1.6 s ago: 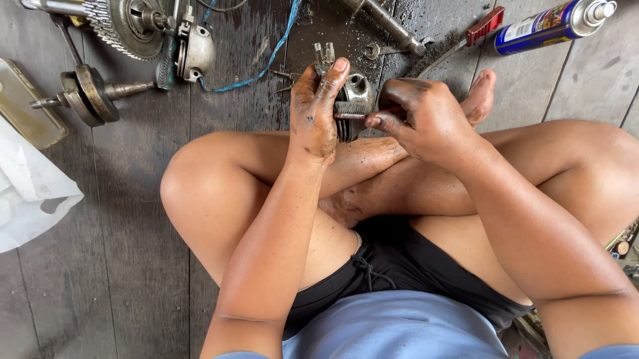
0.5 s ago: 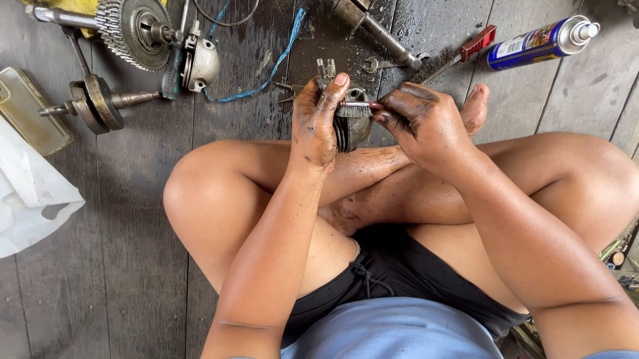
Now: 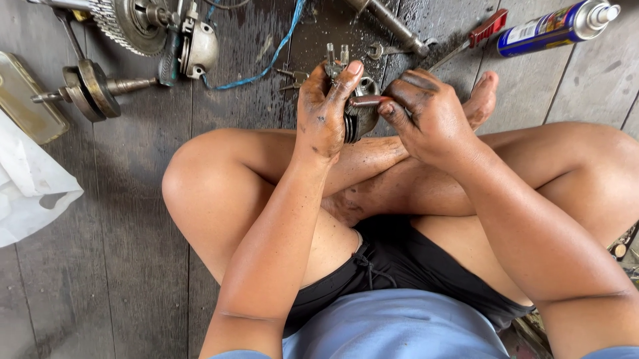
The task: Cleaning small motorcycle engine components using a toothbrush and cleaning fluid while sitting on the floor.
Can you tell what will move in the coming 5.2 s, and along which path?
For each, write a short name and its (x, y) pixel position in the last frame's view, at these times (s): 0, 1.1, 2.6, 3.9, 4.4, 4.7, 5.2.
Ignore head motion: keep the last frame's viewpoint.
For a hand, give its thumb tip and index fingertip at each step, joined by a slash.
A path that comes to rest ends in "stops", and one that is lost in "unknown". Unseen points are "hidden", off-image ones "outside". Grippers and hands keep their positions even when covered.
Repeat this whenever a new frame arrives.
metal engine cover with two protruding rods: (360, 110) (366, 103) (358, 94) hidden (360, 92) (355, 89) (343, 92)
red toothbrush: (404, 101) (405, 101) (403, 97) (398, 108) (386, 113) (421, 115) (408, 90)
left hand: (356, 70)/(359, 73) (372, 80)/(368, 68) (347, 64)/(359, 62) unknown
right hand: (379, 102)/(389, 109) (386, 107)/(389, 99) (382, 105)/(399, 104) (380, 115)/(379, 98) (364, 128)/(381, 106) (427, 105)/(411, 103) (386, 96)/(398, 102)

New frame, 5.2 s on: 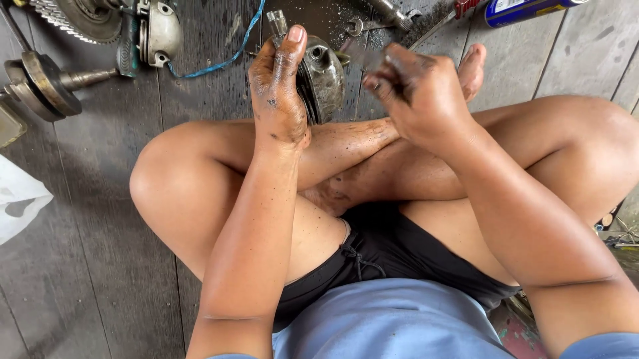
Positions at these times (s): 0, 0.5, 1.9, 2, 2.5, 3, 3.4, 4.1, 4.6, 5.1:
metal engine cover with two protruding rods: (318, 76) (322, 74) (329, 95) (328, 88) (323, 88) (327, 92) (326, 95) (322, 92) (309, 91) (289, 89)
red toothbrush: (389, 68) (376, 81) (406, 48) (398, 68) (410, 62) (405, 54) (383, 97) (374, 98) (368, 80) (330, 94)
left hand: (292, 40)/(309, 45) (300, 41)/(315, 45) (316, 58)/(325, 66) (316, 58)/(327, 60) (311, 57)/(323, 60) (314, 56)/(315, 55) (314, 49)/(321, 63) (324, 45)/(322, 63) (285, 40)/(306, 58) (267, 36)/(287, 54)
right hand: (367, 76)/(379, 82) (368, 88)/(371, 87) (394, 52)/(396, 51) (377, 75)/(384, 76) (396, 72)/(400, 67) (378, 57)/(390, 62) (362, 103)/(378, 99) (354, 104)/(371, 101) (353, 79)/(366, 75) (325, 93)/(329, 83)

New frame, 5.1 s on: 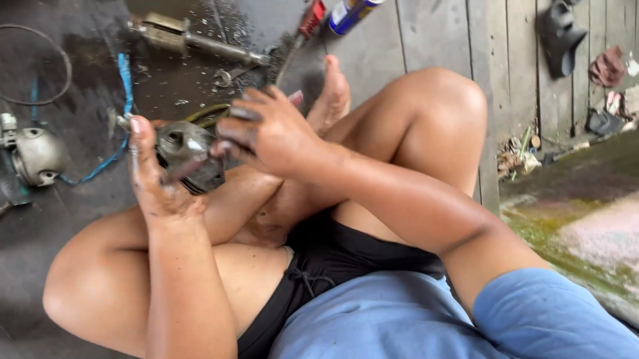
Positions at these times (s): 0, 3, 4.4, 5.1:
metal engine cover with two protruding rods: (184, 153) outside outside (572, 331)
red toothbrush: (228, 143) outside outside (537, 326)
left hand: (138, 117)/(171, 122) outside outside (609, 328)/(575, 290)

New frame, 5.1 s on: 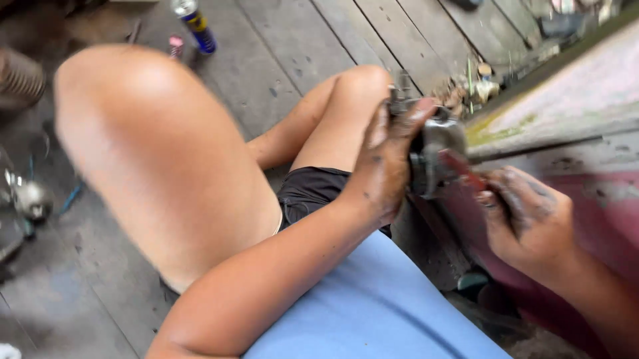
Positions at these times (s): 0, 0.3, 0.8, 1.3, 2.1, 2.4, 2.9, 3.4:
metal engine cover with two protruding rods: (433, 148) (406, 162) (408, 175) (416, 175) (392, 167) (396, 187) (399, 192) (417, 207)
red toothbrush: (481, 185) (470, 201) (495, 174) (464, 224) (471, 233) (499, 202) (487, 200) (500, 209)
left hand: (419, 111)/(419, 108) (397, 126)/(407, 116) (395, 133)/(410, 129) (416, 149)/(421, 136) (395, 146)/(397, 139) (394, 155)/(400, 150) (391, 160)/(400, 155) (417, 175)/(418, 170)
right hand: (486, 196)/(484, 179) (473, 210)/(467, 195) (497, 193)/(499, 169) (470, 228)/(460, 199) (491, 242)/(475, 211) (507, 227)/(486, 196) (495, 210)/(479, 189) (507, 226)/(494, 205)

